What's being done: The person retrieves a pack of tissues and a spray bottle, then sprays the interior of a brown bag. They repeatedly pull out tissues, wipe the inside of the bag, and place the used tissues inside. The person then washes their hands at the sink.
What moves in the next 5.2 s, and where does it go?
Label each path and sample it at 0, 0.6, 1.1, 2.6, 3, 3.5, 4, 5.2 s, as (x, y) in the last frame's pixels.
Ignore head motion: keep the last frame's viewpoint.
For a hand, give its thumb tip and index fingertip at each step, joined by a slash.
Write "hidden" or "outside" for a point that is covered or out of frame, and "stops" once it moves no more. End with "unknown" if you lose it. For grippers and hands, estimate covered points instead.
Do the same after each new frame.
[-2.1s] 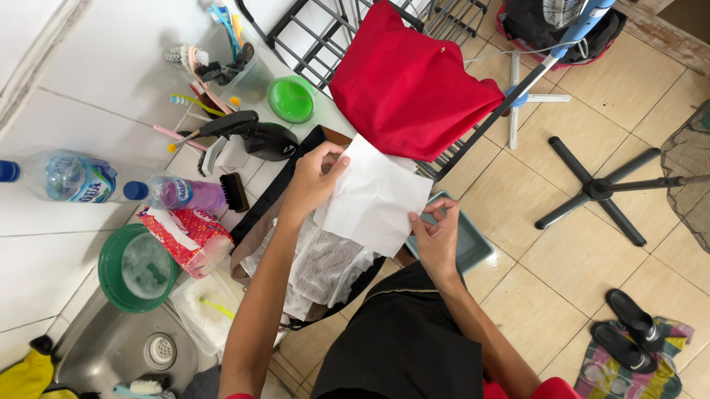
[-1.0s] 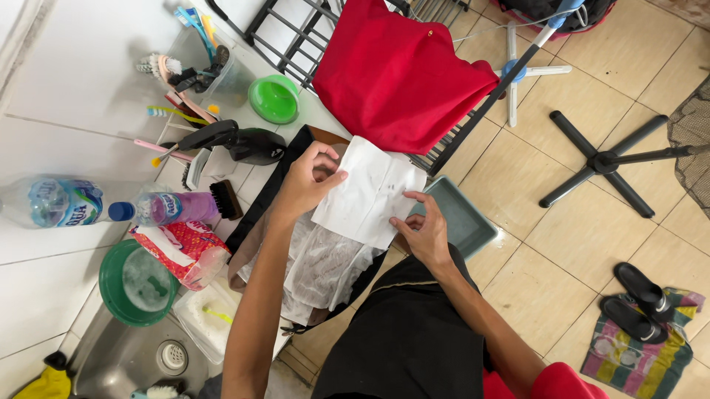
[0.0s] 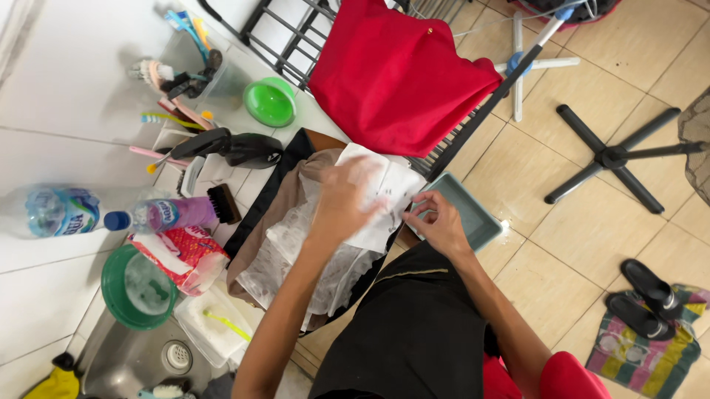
left hand: (389, 206)/(381, 170) (337, 176)/(332, 180) (342, 185)/(323, 178) (354, 176)/(346, 173) (393, 218)/(402, 189) (387, 228)/(398, 186) (389, 236)/(407, 174) (400, 208)/(400, 180)
right hand: (403, 223)/(418, 208) (409, 213)/(420, 207) (405, 211)/(410, 200) (404, 210)/(415, 198) (407, 212)/(410, 201) (406, 220)/(406, 213) (400, 211)/(408, 184) (411, 209)/(416, 195)

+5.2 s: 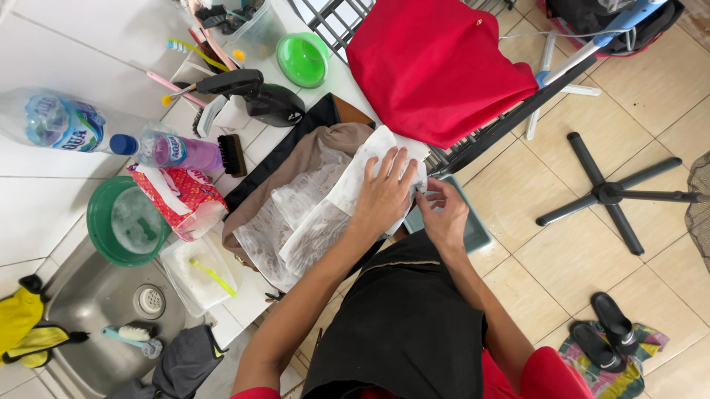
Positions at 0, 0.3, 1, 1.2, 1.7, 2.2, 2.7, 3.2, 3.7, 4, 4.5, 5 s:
white tissue sheet: (380, 172) (380, 169) (377, 176) (372, 182) (372, 186) (370, 194) stops
white tissue sheet: hidden hidden hidden hidden hidden (162, 190) (162, 190) (162, 190) (159, 194) (150, 210) (172, 254) (247, 274)
brown bag with black lining: (311, 199) (311, 199) (311, 199) (311, 199) (311, 199) (319, 201) (314, 210) (307, 212) (295, 221) stops
left hand: (408, 196)/(416, 168) (414, 205)/(418, 172) (415, 242)/(407, 230) (410, 245)/(407, 239) (329, 286)/(328, 286) (305, 301)/(301, 293) (305, 281)/(289, 275) (295, 284)/(297, 275) (195, 276)/(204, 268) (186, 253)/(188, 231) (156, 302)/(180, 248) (205, 315)/(217, 301)
right hand: (420, 199)/(427, 186) (416, 198)/(419, 191) (417, 190)/(414, 182) (375, 213)/(389, 165) (385, 202)/(379, 182) (247, 246)/(248, 234) (259, 206)/(256, 194) (261, 193)/(244, 183) (159, 189)/(170, 185) (123, 229)/(127, 215) (180, 242)/(176, 223) (283, 265)/(282, 219)

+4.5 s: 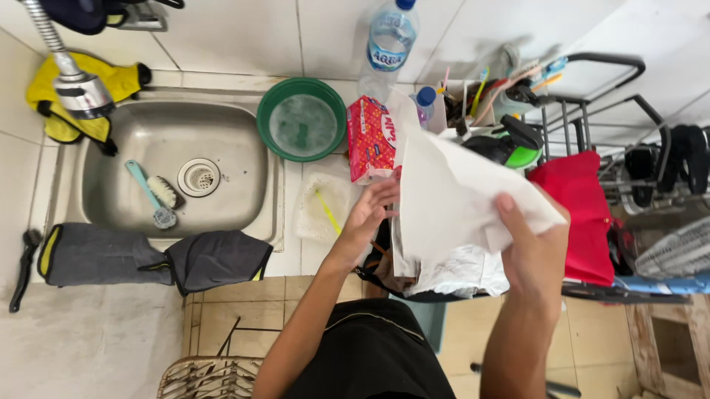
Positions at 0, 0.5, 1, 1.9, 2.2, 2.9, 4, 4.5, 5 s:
white tissue sheet: (460, 199) (442, 248) (405, 274) (399, 298) (472, 233) (543, 241) (514, 172) (436, 198) (429, 200)
brown bag with black lining: (444, 257) (444, 257) (444, 257) (444, 257) (444, 257) (448, 241) (450, 232) stops
left hand: (384, 212)/(394, 185) (437, 256)/(435, 251) (403, 289)/(397, 276) (371, 317)/(387, 316) (377, 269)/(376, 257) (414, 196)/(403, 202) (479, 173)/(474, 154) (406, 195)/(410, 178) (399, 199)/(405, 195)
right hand: (495, 202)/(504, 190) (457, 263)/(477, 232) (429, 276)/(427, 254) (416, 270)/(405, 244) (491, 212)/(483, 192) (569, 228)/(564, 210) (548, 168)/(568, 154) (465, 196)/(468, 194) (458, 199)/(456, 194)

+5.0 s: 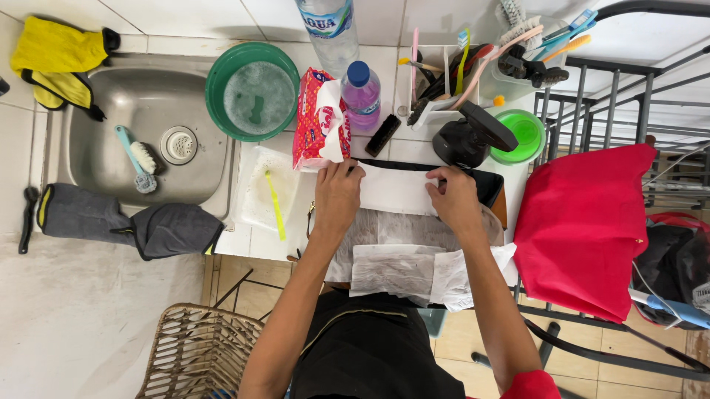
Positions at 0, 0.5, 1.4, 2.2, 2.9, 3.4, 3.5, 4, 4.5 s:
white tissue sheet: (396, 190) (396, 188) (411, 272) (359, 271) (330, 338) (355, 321) (344, 322) (337, 287) (343, 273)
left hand: (358, 186)/(363, 182) (354, 185)/(359, 178) (351, 257)/(354, 228) (327, 274)/(331, 272) (339, 351)/(291, 300) (333, 344)/(345, 332) (322, 337)/(332, 334) (299, 266)/(305, 263) (357, 304)/(337, 291)
right hand: (432, 192)/(431, 185) (436, 188)/(433, 184) (441, 264)/(427, 272) (383, 245)/(362, 254) (345, 323)/(328, 327) (358, 326)/(372, 257) (360, 353)/(363, 272) (360, 264)/(352, 253) (363, 254)/(363, 251)

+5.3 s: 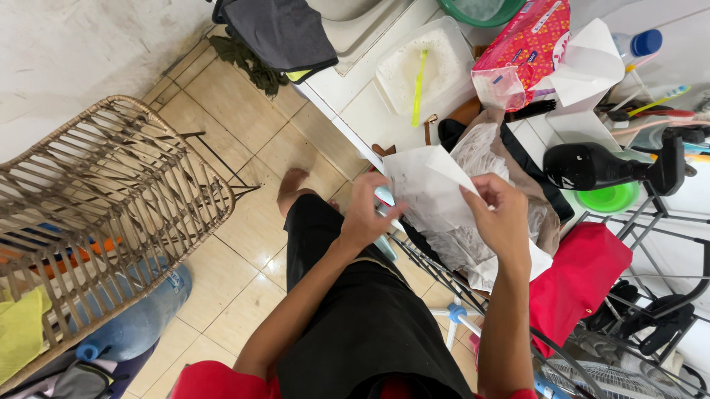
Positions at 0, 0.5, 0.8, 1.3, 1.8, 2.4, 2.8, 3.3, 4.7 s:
white tissue sheet: (430, 190) (434, 189) (434, 186) (434, 181) (448, 190) (451, 192) (457, 186) (470, 200) (473, 173)
brown bag with black lining: (486, 191) (486, 191) (486, 191) (486, 191) (486, 191) (486, 191) (486, 191) (480, 200) (509, 190)
left hand: (412, 209)/(391, 184) (424, 225)/(417, 188) (427, 216)/(419, 178) (427, 222)/(419, 187) (429, 219)/(418, 190) (426, 225)/(414, 197) (447, 221)/(449, 199) (461, 194)/(463, 167) (391, 132)/(401, 142)
right hand: (461, 193)/(465, 191) (472, 193)/(477, 191) (459, 184)/(473, 169) (459, 155)/(464, 149) (451, 160)/(457, 163) (447, 158)/(450, 143) (462, 207)/(475, 186) (534, 206)/(551, 200) (379, 151)/(381, 155)

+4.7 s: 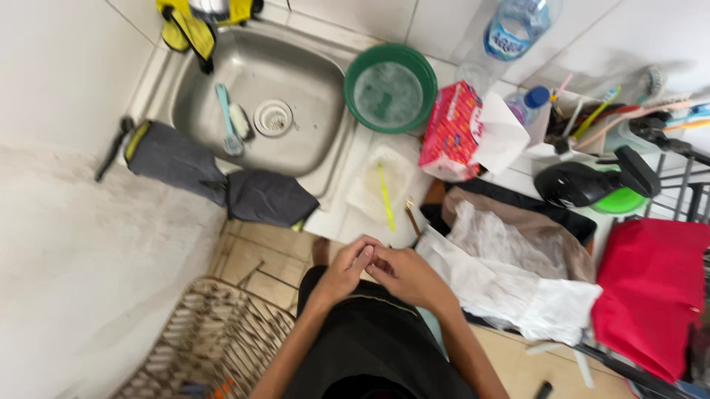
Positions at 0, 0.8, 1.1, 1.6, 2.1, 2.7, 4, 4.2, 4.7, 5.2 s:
red tissue pack: (455, 131) (457, 132) (496, 191) (517, 209) (541, 215) stops
black-bristled wooden brush: (495, 159) (495, 159) (495, 159) (495, 159) (498, 158) (434, 157) (256, 117) (248, 99) (254, 76) hidden
brown-bristled wooden brush: hidden hidden (446, 130) (455, 144) (444, 145) stops
left hand: (375, 252)/(388, 252) (426, 168)/(434, 151) (436, 170)/(441, 153) (434, 159)/(446, 136) (489, 184)/(480, 174) (415, 178)/(416, 169) (279, 118)/(288, 105) (275, 103)/(278, 86) (252, 86)/(263, 67) (259, 98)/(276, 92)
right hand: (369, 275)/(374, 275) (441, 167)/(461, 169) (516, 218)/(545, 214) (539, 241)/(569, 239) (547, 248)/(578, 236) (424, 169)/(442, 150) (241, 68)/(246, 98) (227, 53)/(223, 72) (227, 61)/(239, 68) (262, 74)/(281, 78)

